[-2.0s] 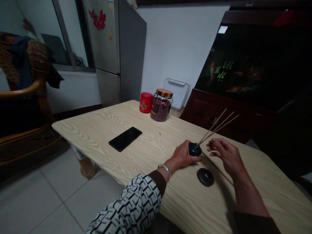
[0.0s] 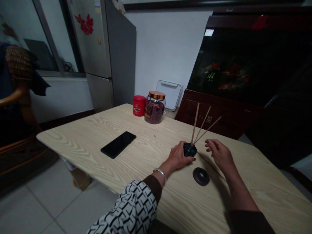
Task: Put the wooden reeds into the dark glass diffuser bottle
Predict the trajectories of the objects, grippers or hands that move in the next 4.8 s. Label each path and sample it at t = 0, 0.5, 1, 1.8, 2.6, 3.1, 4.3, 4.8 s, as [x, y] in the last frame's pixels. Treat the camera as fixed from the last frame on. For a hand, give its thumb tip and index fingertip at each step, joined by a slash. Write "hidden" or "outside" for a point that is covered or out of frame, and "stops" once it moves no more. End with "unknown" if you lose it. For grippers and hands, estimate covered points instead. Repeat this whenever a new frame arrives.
dark glass diffuser bottle: [190, 150] [190, 150] [190, 150] [190, 150] [190, 150] [190, 150] [190, 146] [192, 139]
bunch of wooden reeds: hidden hidden hidden hidden hidden hidden [198, 123] [201, 116]
wooden reed: hidden [216, 168] [242, 142] [218, 130] hidden hidden hidden hidden
wooden reed: hidden hidden [215, 170] [215, 170] [217, 172] [247, 141] hidden hidden
left hand: [196, 160]/[188, 145] [196, 161]/[188, 144] [193, 160]/[188, 144] [195, 160]/[188, 144] [195, 159]/[188, 145] [195, 160]/[188, 144] [188, 158]/[184, 140] [186, 150]/[185, 143]
right hand: [207, 143]/[204, 145] [209, 160]/[208, 162] [239, 144]/[240, 141] [214, 133]/[215, 132] [210, 164]/[210, 167] [242, 142]/[244, 139] [188, 148]/[192, 141] [195, 146]/[197, 142]

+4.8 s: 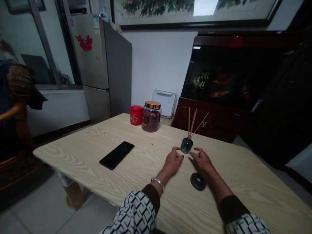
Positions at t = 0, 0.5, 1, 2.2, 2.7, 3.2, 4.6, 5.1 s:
dark glass diffuser bottle: [186, 146] [186, 146] [186, 146] [184, 149] [187, 154] stops
round dark lid: [198, 181] [198, 181] [198, 181] [198, 181] [198, 181] [198, 181] [188, 145] [187, 146]
bunch of wooden reeds: [193, 124] [193, 124] [193, 124] [192, 129] [233, 117] [211, 168] [215, 174] [215, 174]
left hand: [183, 157]/[181, 150] [199, 99]/[194, 71] [187, 138]/[184, 110] [188, 157]/[182, 142] [193, 164]/[186, 150] stops
right hand: [191, 152]/[193, 147] [275, 103]/[267, 71] [249, 140]/[239, 112] [182, 142]/[182, 143] [218, 125]/[215, 131] [212, 171]/[212, 169] [186, 147]/[184, 140] [180, 146]/[189, 142]

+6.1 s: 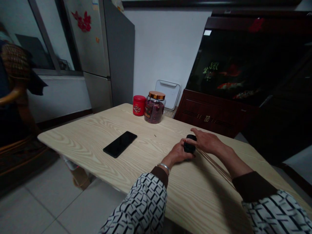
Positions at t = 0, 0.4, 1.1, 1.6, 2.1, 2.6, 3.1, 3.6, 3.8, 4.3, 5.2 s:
dark glass diffuser bottle: [189, 148] [189, 148] [189, 147] [189, 147] [197, 154] [197, 154] [197, 154] [188, 149] stops
round dark lid: [191, 139] [192, 140] [192, 140] [192, 140] [201, 143] [201, 143] [201, 143] [191, 140] [194, 141] [192, 139] [207, 136]
left hand: [195, 157]/[190, 144] [195, 158]/[189, 143] [195, 158]/[189, 143] [196, 159]/[189, 140] [206, 101]/[191, 120] [188, 106]/[189, 133] [180, 115]/[184, 136] [195, 155]/[191, 145] stops
right hand: [186, 138]/[191, 131] [189, 141]/[192, 130] [192, 147]/[186, 133] [190, 145]/[188, 133] [244, 106]/[229, 129] [254, 117]/[240, 144] [228, 124]/[216, 143] [187, 141]/[192, 139] [192, 150]/[185, 128] [188, 145]/[189, 130] [204, 140]/[205, 130]

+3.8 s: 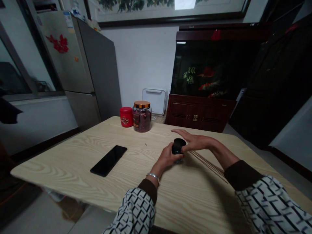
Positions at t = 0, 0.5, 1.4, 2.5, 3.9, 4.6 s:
round dark lid: [179, 143] [178, 141] [189, 136] [186, 171] stops
wooden reed: hidden hidden hidden [205, 159] [193, 124] [182, 129]
right hand: [179, 152]/[171, 132] [175, 148]/[175, 133] [187, 140]/[187, 131] [204, 159]/[203, 161] [189, 130]/[189, 127] [199, 155]/[198, 156]

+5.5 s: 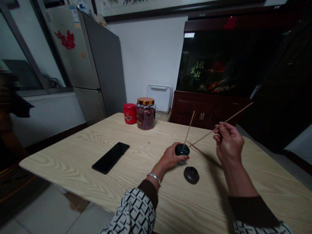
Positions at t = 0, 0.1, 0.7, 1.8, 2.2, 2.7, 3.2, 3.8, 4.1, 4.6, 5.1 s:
wooden reed: [222, 125] [222, 122] [191, 125] [191, 125] [191, 125] [191, 125] hidden hidden hidden hidden hidden
wooden reed: hidden hidden hidden [221, 130] [210, 123] [191, 127] hidden hidden hidden hidden hidden
wooden reed: hidden hidden hidden hidden hidden hidden [212, 160] [210, 154] [228, 125] [206, 121] hidden
right hand: [220, 125]/[221, 124] [217, 124]/[219, 124] [197, 135]/[195, 137] [223, 127]/[225, 125] [210, 122]/[214, 120] [192, 136]/[192, 135] [208, 155]/[207, 157] [208, 150]/[207, 152] [224, 128]/[226, 128] [201, 126]/[203, 125] [205, 152]/[204, 151]

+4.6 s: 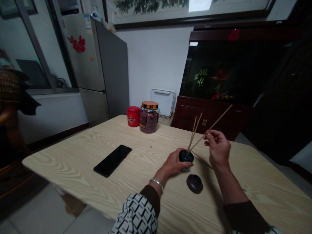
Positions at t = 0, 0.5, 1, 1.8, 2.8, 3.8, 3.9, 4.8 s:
dark glass diffuser bottle: [186, 158] [185, 158] [185, 158] [186, 158] [186, 158] [187, 157] [186, 155] [191, 148]
wooden reed: hidden [213, 167] [216, 157] [191, 130] hidden hidden hidden hidden
wooden reed: hidden hidden [216, 172] [216, 172] [229, 130] hidden hidden hidden
left hand: [193, 166]/[188, 152] [193, 166]/[187, 152] [193, 166]/[188, 152] [192, 166]/[187, 152] [193, 166]/[188, 152] [190, 172]/[185, 148] [188, 168]/[181, 145] [188, 152]/[189, 136]
right hand: [206, 133]/[208, 132] [209, 160]/[208, 159] [215, 156]/[214, 157] [190, 147]/[191, 148] [225, 132]/[226, 133] [185, 161]/[187, 151] [185, 157]/[188, 148] [210, 148]/[206, 135]

